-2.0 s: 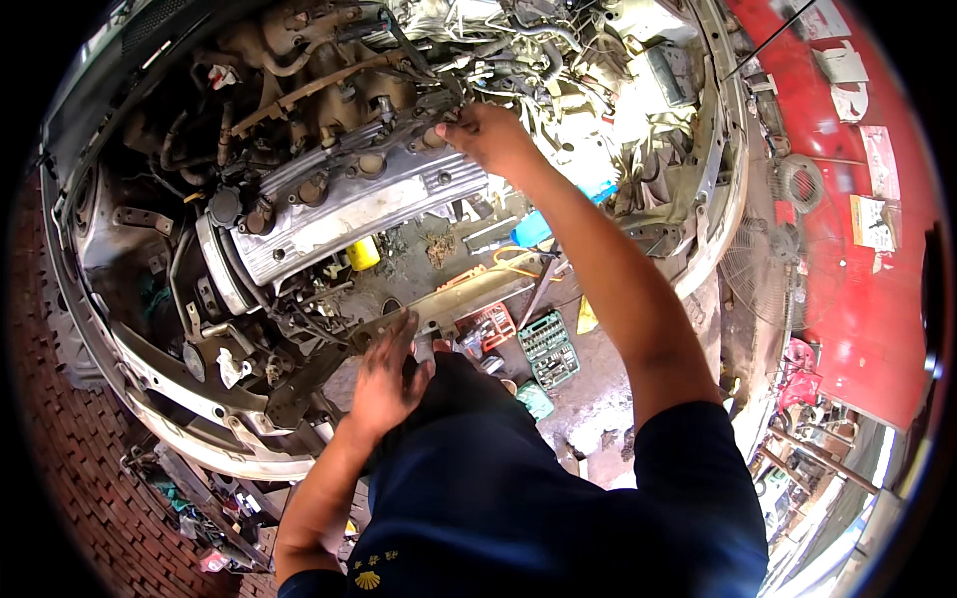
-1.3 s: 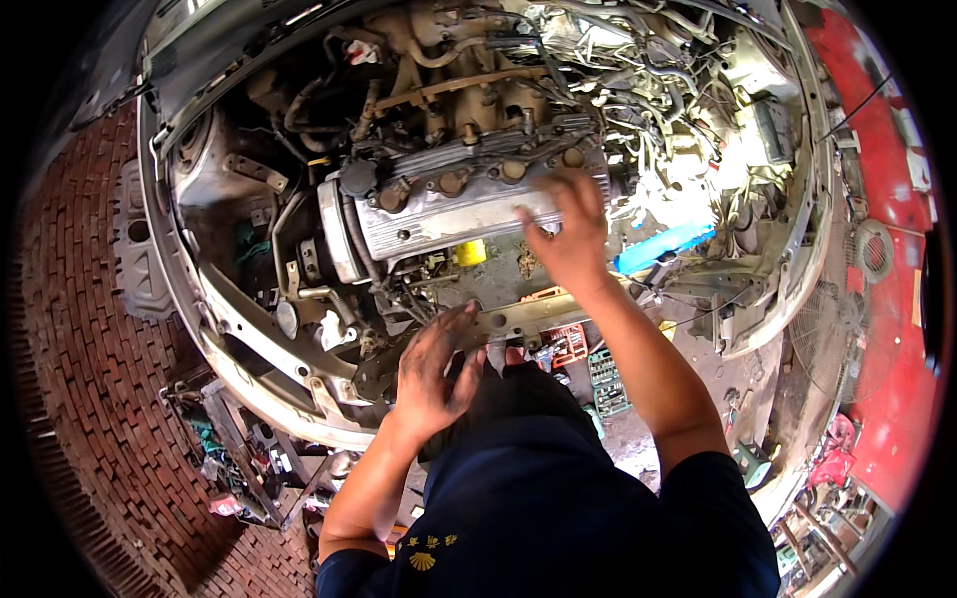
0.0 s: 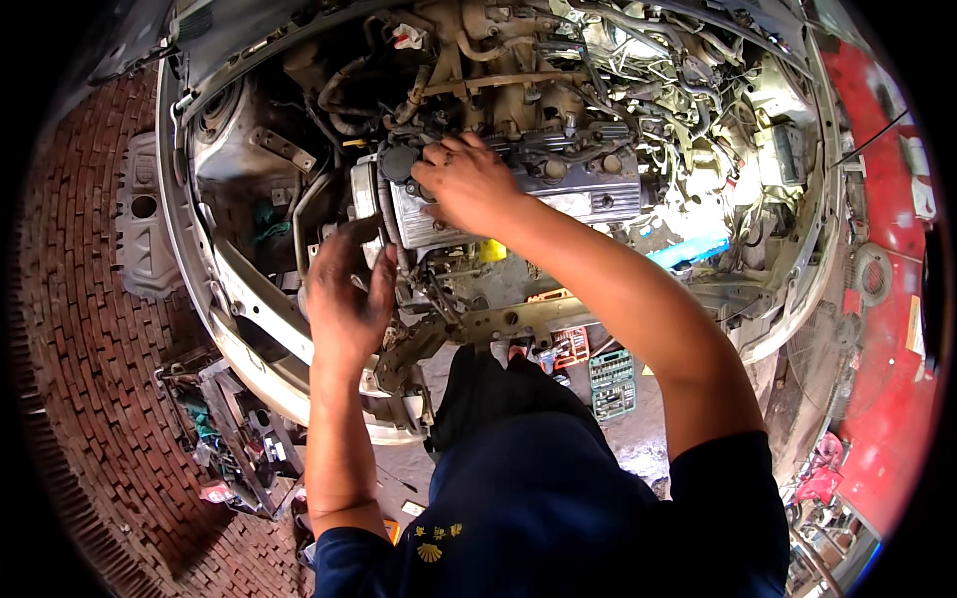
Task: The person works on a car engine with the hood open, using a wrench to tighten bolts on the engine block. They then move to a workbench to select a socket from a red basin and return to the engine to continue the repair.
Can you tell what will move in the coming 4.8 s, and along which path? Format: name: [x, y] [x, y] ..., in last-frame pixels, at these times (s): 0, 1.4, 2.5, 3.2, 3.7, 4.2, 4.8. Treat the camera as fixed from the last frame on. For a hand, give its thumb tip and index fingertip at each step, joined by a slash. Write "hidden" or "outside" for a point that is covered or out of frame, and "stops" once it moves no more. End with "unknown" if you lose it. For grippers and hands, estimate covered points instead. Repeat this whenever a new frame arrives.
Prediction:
left hand: [384, 250]/[376, 222] [432, 235]/[419, 200] [381, 229]/[374, 203] [297, 235]/[288, 235] stops
right hand: [433, 213]/[429, 174] [460, 184]/[446, 177] [465, 179]/[463, 153] outside outside outside outside

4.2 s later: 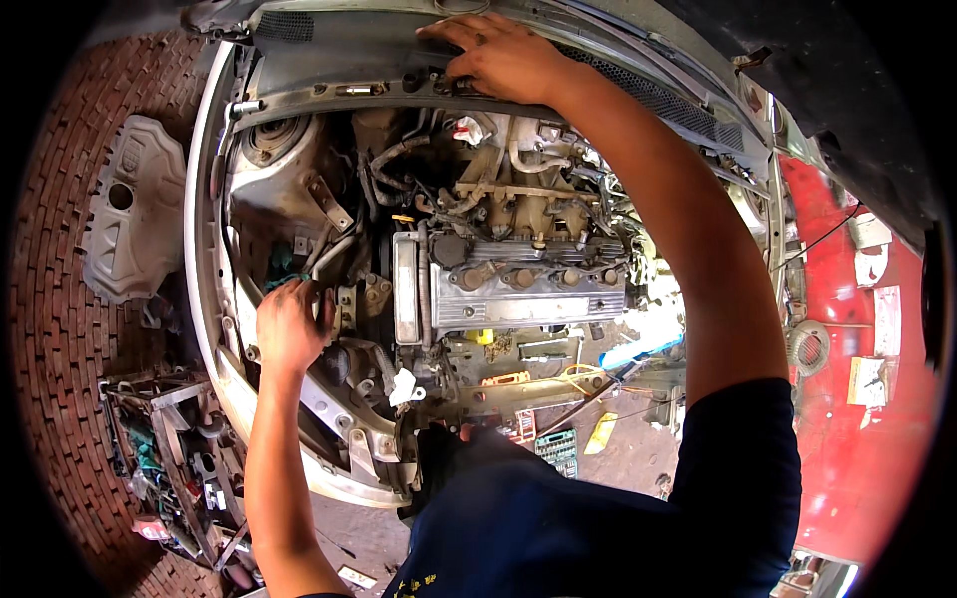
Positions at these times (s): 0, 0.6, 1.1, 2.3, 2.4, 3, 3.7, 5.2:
dark metal socket: [462, 82] [538, 107] [458, 276] [475, 266] [476, 269] [478, 268] [474, 274] hidden
left hand: [324, 294]/[316, 292] [323, 292]/[313, 291] [322, 288]/[311, 292] [325, 279]/[308, 272] [325, 280]/[308, 272] [321, 278]/[304, 267] [319, 282]/[303, 272] [298, 303]/[290, 284]
right hand: [477, 77]/[454, 77] [532, 115]/[533, 109] [466, 284]/[464, 273] [466, 269]/[469, 261] [464, 270]/[468, 263] [463, 274]/[466, 264] [459, 278]/[463, 265] [440, 278]/[439, 266]

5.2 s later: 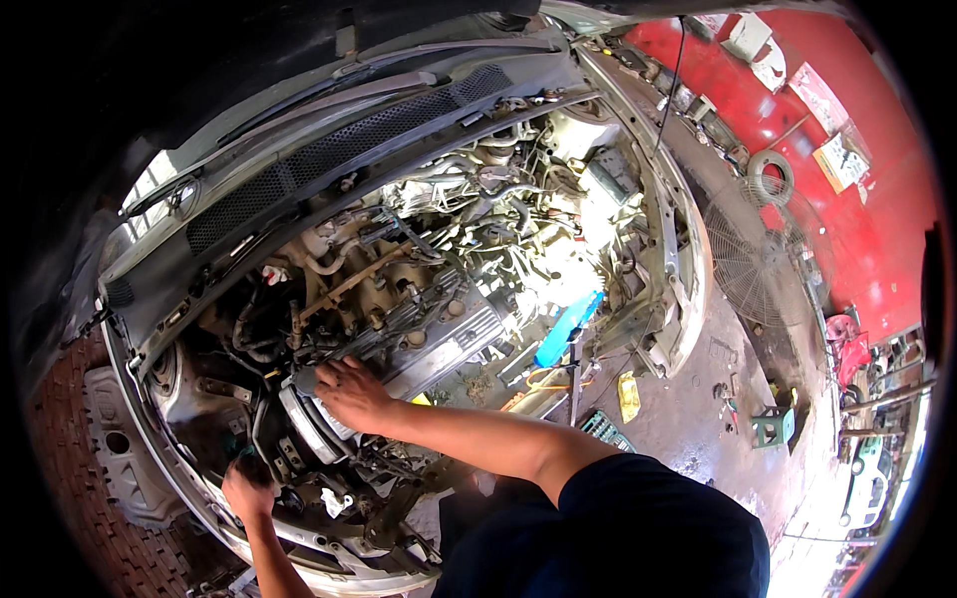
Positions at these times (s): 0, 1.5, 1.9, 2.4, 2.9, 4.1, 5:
dark metal socket: hidden hidden [389, 220] [390, 207] [392, 194] hidden hidden
right hand: [330, 399]/[324, 390] [335, 407]/[325, 404] [368, 230]/[363, 220] [352, 212]/[352, 192] [380, 194]/[385, 176] [241, 300]/[235, 264] [178, 314]/[174, 291]

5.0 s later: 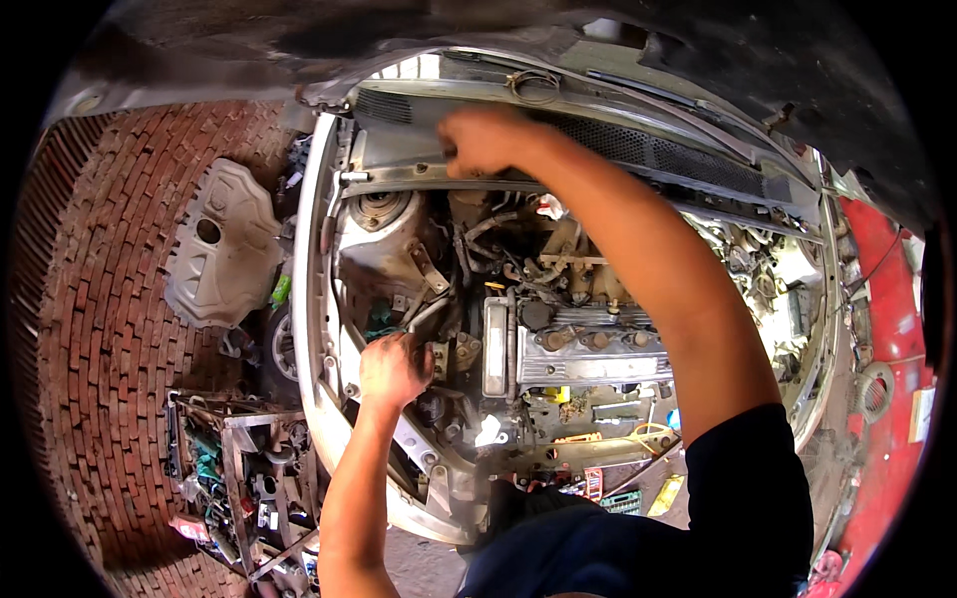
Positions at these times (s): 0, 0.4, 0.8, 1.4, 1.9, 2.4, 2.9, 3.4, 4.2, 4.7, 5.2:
dark metal socket: hidden [555, 151] [550, 164] [623, 422] [726, 395] [769, 207] [758, 216] [787, 226] [820, 239] [743, 345] [572, 350]
left hand: [428, 348]/[414, 349] [422, 350]/[411, 350] [423, 349]/[411, 351] [403, 352]/[392, 347] [373, 340]/[364, 328] [377, 335]/[366, 333] [375, 339]/[360, 344] [368, 346]/[359, 332] [378, 353]/[364, 342] [392, 346]/[377, 354] [403, 336]/[392, 336]
right hand: [453, 172]/[457, 151] [563, 171]/[557, 158] [531, 174]/[540, 162] [608, 424]/[609, 413] [718, 391]/[721, 383] [767, 208]/[772, 207] [753, 211]/[762, 208] [804, 231]/[806, 228] [818, 230]/[818, 231] [739, 345]/[743, 336] [563, 347]/[562, 335]

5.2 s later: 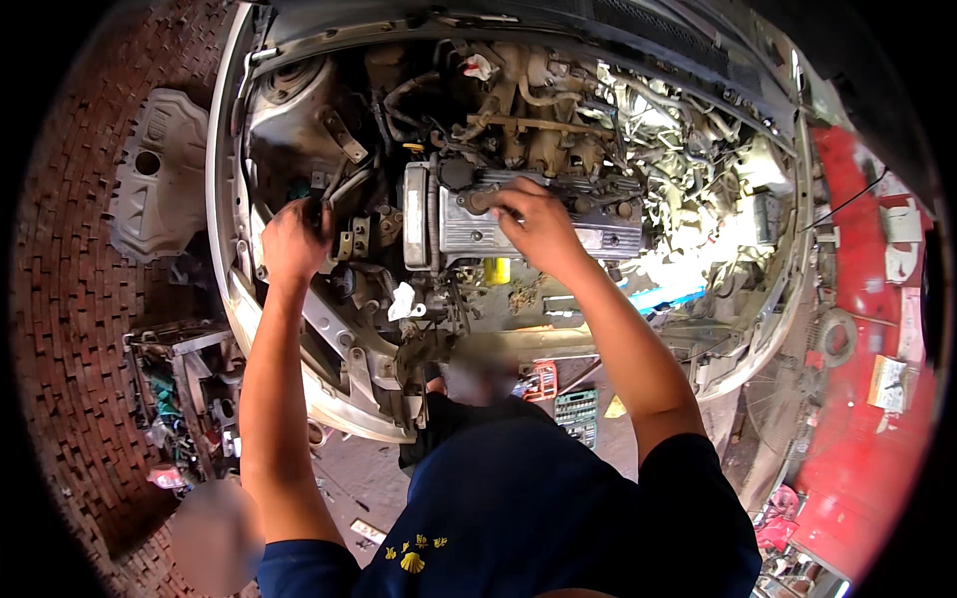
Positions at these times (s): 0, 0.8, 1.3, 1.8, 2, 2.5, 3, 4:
dark metal socket: [508, 212] [487, 189] [498, 194] stops
left hand: [324, 205]/[315, 208] [342, 195]/[333, 202] [345, 196]/[334, 205] [341, 196]/[332, 203] [341, 195]/[332, 202] [341, 194]/[333, 201] [342, 201]/[333, 191] [335, 194]/[324, 199]

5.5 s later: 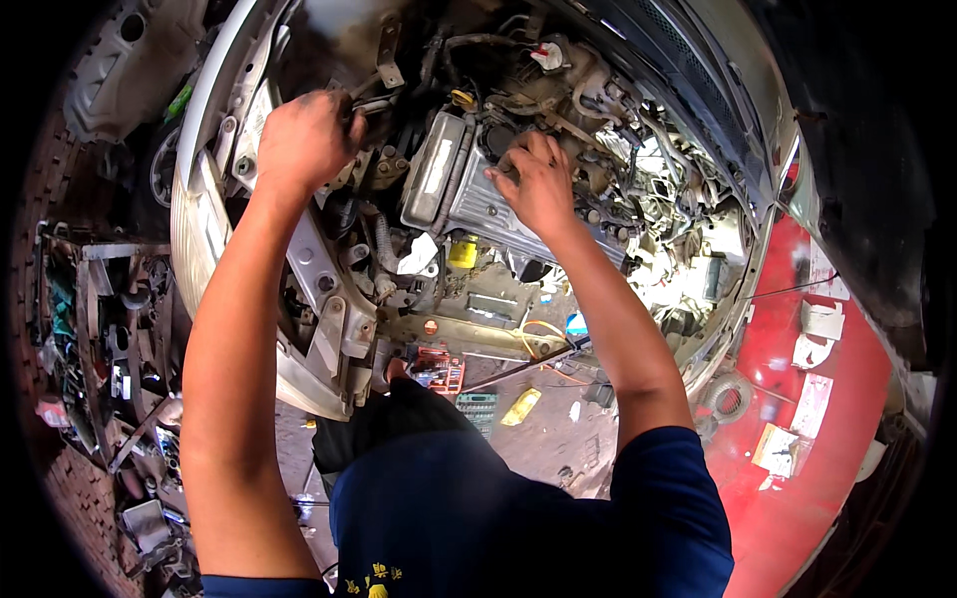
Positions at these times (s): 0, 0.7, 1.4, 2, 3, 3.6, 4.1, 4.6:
left hand: [359, 112]/[340, 110] [337, 117]/[323, 113] [331, 112]/[313, 107] [328, 112]/[309, 110] [325, 111]/[301, 114] [316, 112]/[297, 108] [321, 115]/[302, 114] [328, 117]/[309, 116]
right hand: [497, 175]/[513, 162] [480, 176]/[494, 168] [470, 172]/[485, 163] [473, 168]/[486, 160] [477, 167]/[477, 158] stops

